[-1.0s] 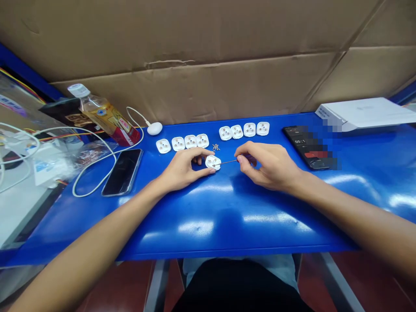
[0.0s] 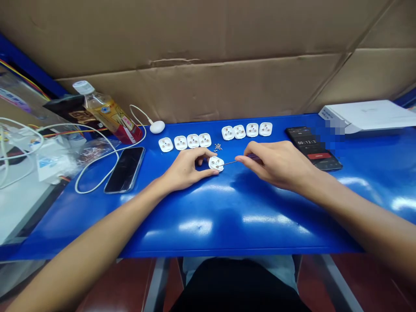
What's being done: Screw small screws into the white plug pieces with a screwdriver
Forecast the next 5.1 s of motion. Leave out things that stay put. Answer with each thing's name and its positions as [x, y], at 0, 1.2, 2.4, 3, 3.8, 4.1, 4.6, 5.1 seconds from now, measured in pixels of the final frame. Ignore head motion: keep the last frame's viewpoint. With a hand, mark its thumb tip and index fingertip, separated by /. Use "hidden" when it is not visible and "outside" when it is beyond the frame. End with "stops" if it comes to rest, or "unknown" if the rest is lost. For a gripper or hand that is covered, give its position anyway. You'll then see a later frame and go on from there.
red-handled screwdriver: [240, 159] [243, 158] [244, 158] [245, 147] [242, 145] [245, 140] stops
white plug piece: [216, 164] [217, 165] [217, 165] [216, 164] [218, 162] [217, 162] [216, 140] [216, 135]
left hand: [221, 172]/[216, 159] [221, 175]/[218, 160] [220, 175]/[218, 159] [220, 173]/[220, 156] [218, 156]/[226, 152] [218, 155]/[222, 149] [221, 137]/[217, 137] [218, 131]/[216, 130]
right hand: [238, 162]/[244, 157] [242, 158]/[240, 148] [241, 156]/[241, 146] [249, 148]/[250, 142] [244, 146]/[244, 145] [251, 141]/[249, 139] stops

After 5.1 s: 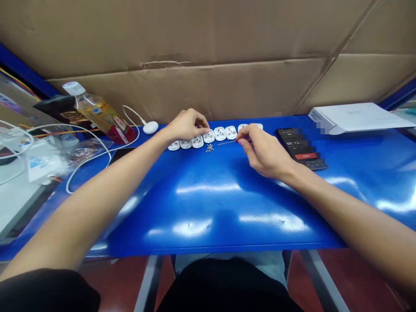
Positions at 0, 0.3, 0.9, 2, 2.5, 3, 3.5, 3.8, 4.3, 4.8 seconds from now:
red-handled screwdriver: [237, 141] [237, 143] [238, 147] [227, 160] stops
white plug piece: [220, 133] [220, 134] [205, 157] [204, 166] stops
left hand: [210, 132]/[208, 131] [218, 129]/[216, 127] [212, 151]/[207, 154] [208, 175]/[210, 158] stops
right hand: [242, 143]/[237, 140] [241, 143]/[236, 141] [240, 146]/[237, 146] [228, 162]/[228, 162] [228, 158]/[229, 160] [229, 161]/[229, 162] [223, 162]/[239, 164] [225, 165]/[226, 159] [225, 161]/[226, 152] [229, 159]/[225, 153]

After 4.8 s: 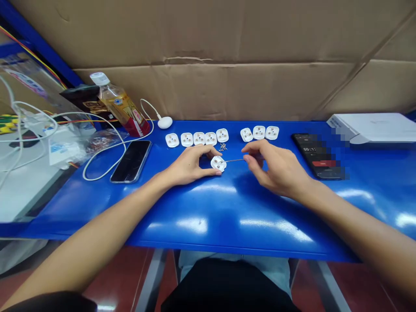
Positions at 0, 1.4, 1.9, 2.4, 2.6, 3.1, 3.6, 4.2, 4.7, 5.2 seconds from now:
red-handled screwdriver: [245, 159] [245, 160] [245, 159] [244, 160] [244, 159] [248, 150] [246, 147] [246, 154] [244, 162] [243, 164]
left hand: [224, 174]/[223, 158] [224, 174]/[222, 158] [224, 174]/[222, 158] [224, 174]/[222, 158] [224, 174]/[222, 158] [223, 174]/[225, 150] [222, 148]/[231, 151] [222, 173]/[224, 151] [223, 174]/[224, 158] [224, 173]/[225, 159]
right hand: [246, 159]/[243, 153] [245, 159]/[244, 152] [247, 163]/[241, 157] [244, 165]/[242, 157] [246, 163]/[243, 159] [254, 155]/[249, 153] [250, 152]/[245, 148] [251, 156]/[249, 154] [248, 162]/[246, 164] [238, 167]/[250, 169]

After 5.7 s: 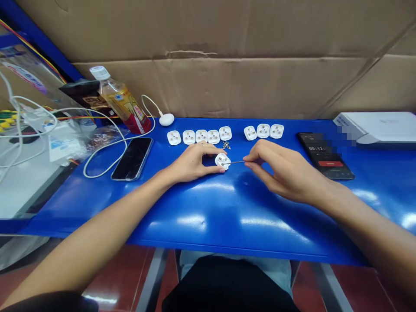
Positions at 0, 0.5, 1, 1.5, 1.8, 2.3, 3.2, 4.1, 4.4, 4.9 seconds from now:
red-handled screwdriver: [247, 161] [247, 163] [248, 163] [249, 162] [249, 162] [248, 162] [251, 158] [252, 145] [255, 143] [248, 156]
left hand: [226, 172]/[229, 157] [227, 172]/[229, 157] [227, 172]/[230, 156] [227, 172]/[230, 156] [227, 172]/[230, 156] [227, 172]/[230, 156] [226, 172]/[227, 151] [228, 147]/[234, 150] [222, 142]/[226, 144] [227, 169]/[226, 158]
right hand: [250, 166]/[248, 168] [247, 169]/[242, 161] [248, 164]/[246, 153] [252, 166]/[244, 160] [251, 164]/[245, 158] [250, 169]/[242, 163] [253, 161]/[250, 159] [256, 148]/[249, 142] [261, 144]/[256, 139] [253, 157]/[248, 158]

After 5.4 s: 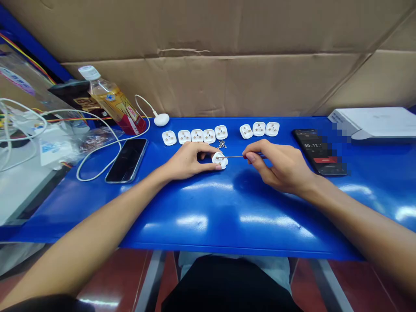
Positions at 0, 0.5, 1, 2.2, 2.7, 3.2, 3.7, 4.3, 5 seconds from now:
red-handled screwdriver: [243, 156] [244, 158] [244, 154] [246, 154] [247, 155] [246, 156] [246, 155] [249, 144] [251, 138]
left hand: [224, 169]/[223, 158] [225, 170]/[226, 159] [225, 168]/[224, 161] [225, 169]/[225, 160] [225, 170]/[226, 160] [225, 172]/[226, 160] [225, 171]/[226, 160] [226, 170]/[225, 149] [223, 153]/[225, 147]
right hand: [248, 157]/[244, 158] [245, 154]/[253, 159] [246, 155]/[247, 156] [248, 158]/[243, 146] [249, 155]/[246, 147] [252, 161]/[246, 150] [246, 160]/[245, 150] [251, 147]/[248, 142] [256, 141]/[251, 136]

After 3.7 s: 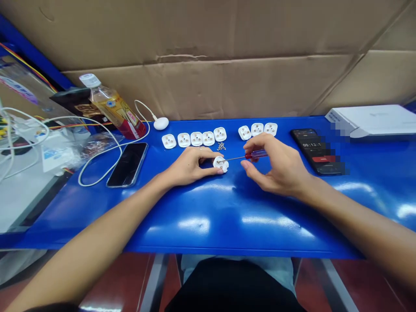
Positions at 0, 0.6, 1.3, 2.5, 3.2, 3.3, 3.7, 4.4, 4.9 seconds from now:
red-handled screwdriver: [246, 156] [248, 145] [250, 139] [266, 154] [267, 153] [268, 153] [252, 152] [247, 159] [247, 157]
white plug piece: [220, 165] [221, 166] [221, 167] [233, 131] stops
white plug piece: [244, 133] [244, 133] [244, 133] [244, 133] [247, 130] [249, 127] [218, 166] stops
left hand: [225, 172]/[226, 161] [226, 171]/[225, 150] [223, 155]/[224, 148] [235, 126]/[236, 128] [250, 127]/[249, 129] [251, 124]/[249, 126] [226, 160]/[221, 166] [222, 175]/[227, 157] [225, 176]/[227, 158]
right hand: [245, 161]/[244, 151] [250, 148]/[247, 143] [255, 142]/[250, 137] [268, 147]/[266, 138] [269, 146]/[266, 137] [270, 145]/[267, 137] [254, 150]/[252, 149] [250, 157]/[244, 158] [249, 153]/[247, 151]

